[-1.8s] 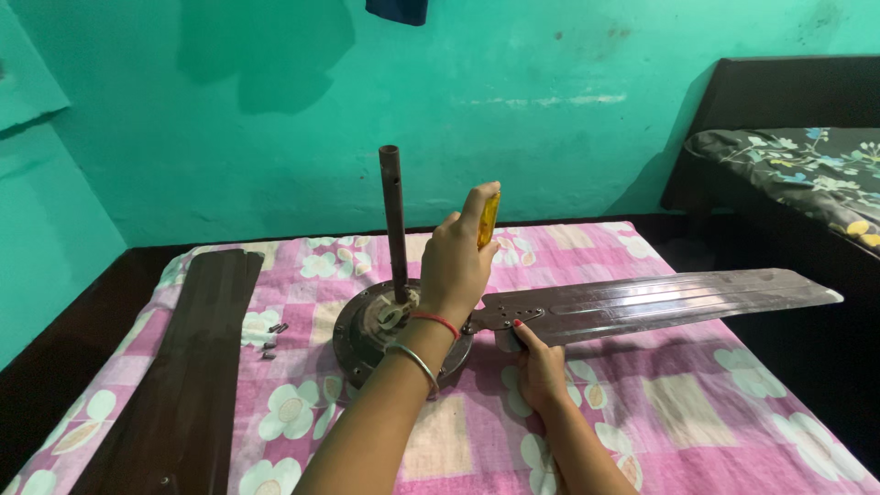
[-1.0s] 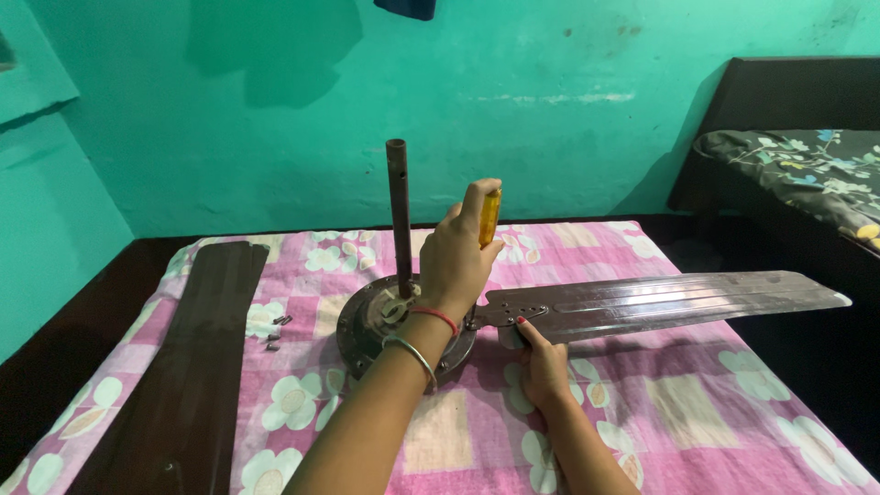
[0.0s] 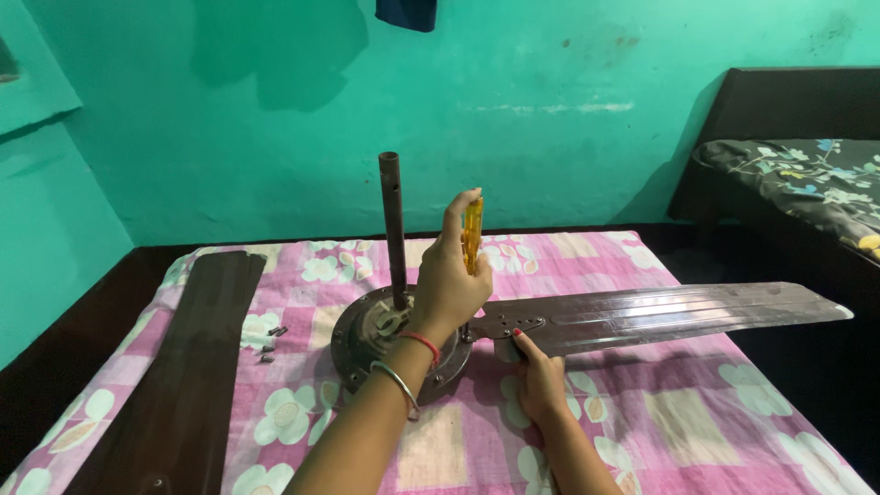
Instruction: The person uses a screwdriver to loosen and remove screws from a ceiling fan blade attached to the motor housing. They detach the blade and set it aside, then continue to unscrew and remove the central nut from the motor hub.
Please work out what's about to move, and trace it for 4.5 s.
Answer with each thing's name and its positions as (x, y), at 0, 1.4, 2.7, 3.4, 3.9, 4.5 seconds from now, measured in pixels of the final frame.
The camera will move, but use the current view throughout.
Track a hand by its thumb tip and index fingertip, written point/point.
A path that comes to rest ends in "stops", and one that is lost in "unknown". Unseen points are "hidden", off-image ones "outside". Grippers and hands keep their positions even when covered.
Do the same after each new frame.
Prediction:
yellow-handled screwdriver: (472, 241) (485, 245) (486, 237) stops
left hand: (482, 255)/(472, 192) (503, 257)/(491, 197) (488, 250)/(491, 191) (498, 248)/(501, 194) (489, 243)/(492, 187) (499, 252)/(499, 194)

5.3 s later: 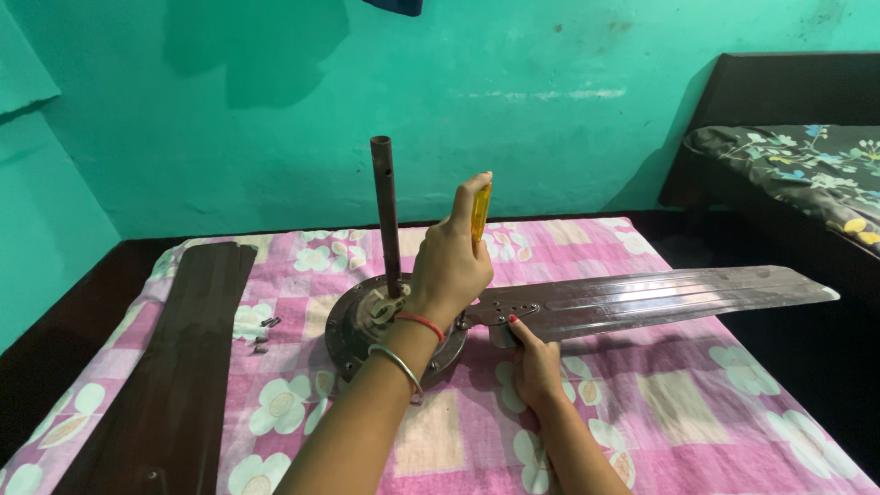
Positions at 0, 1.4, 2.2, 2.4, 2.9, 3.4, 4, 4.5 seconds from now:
yellow-handled screwdriver: (478, 223) (478, 232) (472, 229) (475, 227) (483, 224) (480, 227) (486, 240) (479, 247)
left hand: (482, 233)/(485, 172) (491, 248)/(489, 183) (480, 241)/(478, 176) (487, 242)/(484, 177) (487, 237)/(491, 178) (485, 241)/(486, 177) (500, 256)/(492, 193) (496, 262)/(491, 200)
right hand: (514, 321)/(512, 317) (524, 313)/(616, 343) (462, 323)/(465, 317) stops

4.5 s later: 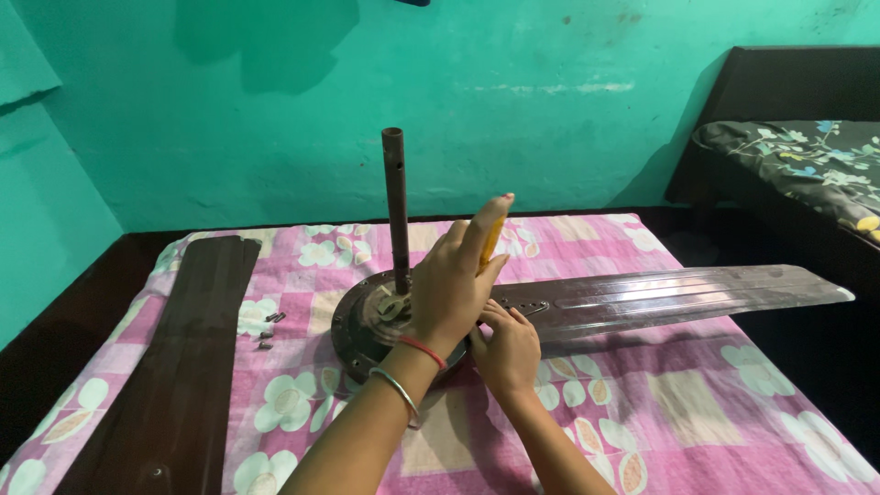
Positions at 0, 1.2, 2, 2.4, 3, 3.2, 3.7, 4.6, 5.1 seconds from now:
yellow-handled screwdriver: (490, 243) (253, 368) (247, 373) (247, 371) (268, 343) (288, 292) (456, 226) (466, 217) (473, 214)
small dark screw: hidden hidden (249, 346) hidden hidden hidden (269, 354) stops
left hand: (506, 258)/(503, 195) (254, 333)/(218, 314) (246, 345)/(207, 326) (244, 340)/(209, 323) (261, 322)/(220, 279) (288, 291)/(236, 234) (471, 232)/(456, 177) (480, 224)/(468, 169) (488, 220)/(475, 162)
right hand: (471, 322)/(470, 309) (306, 335)/(306, 323) (269, 357)/(252, 343) (270, 380)/(265, 357) (455, 338)/(467, 311) (486, 332)/(497, 301) (494, 356)/(478, 291) (499, 344)/(479, 290) (504, 308)/(497, 282)

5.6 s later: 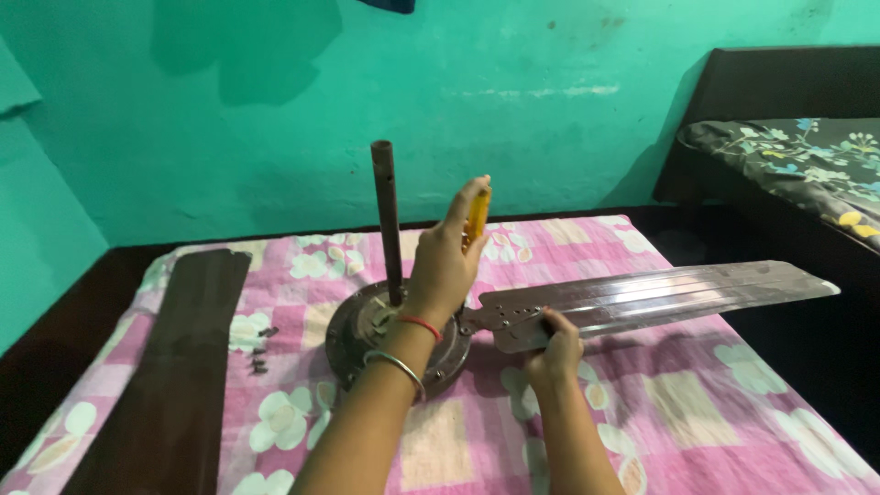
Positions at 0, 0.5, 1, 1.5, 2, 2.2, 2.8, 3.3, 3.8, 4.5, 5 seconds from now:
left hand: (492, 232)/(481, 176) (487, 222)/(474, 166) (481, 229)/(475, 165) (478, 229)/(473, 166) (475, 230)/(470, 166) (474, 230)/(469, 167) (470, 228)/(465, 165) (478, 229)/(467, 166) (482, 229)/(472, 169) (480, 222)/(473, 165) (484, 221)/(477, 168)
right hand: (550, 309)/(549, 302) (529, 318)/(526, 312) (525, 320)/(526, 315) (526, 321)/(527, 316) (526, 321)/(529, 316) (526, 320)/(528, 316) (525, 321)/(528, 316) (525, 320)/(527, 316) (525, 320)/(526, 319) (527, 316)/(525, 315) (542, 317)/(540, 314)

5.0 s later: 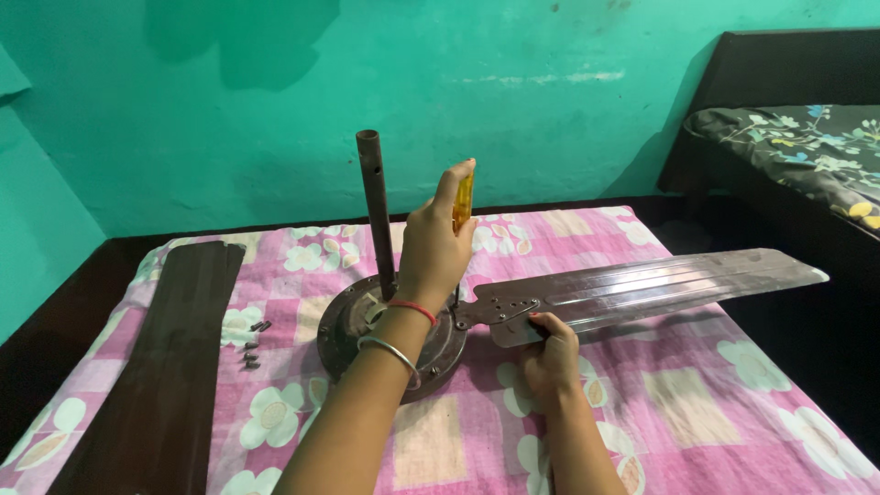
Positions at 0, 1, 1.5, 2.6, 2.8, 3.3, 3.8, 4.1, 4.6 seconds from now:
brown fan blade: (643, 290) (623, 279) stops
right hand: (538, 314)/(536, 310) (516, 312)/(520, 303) stops

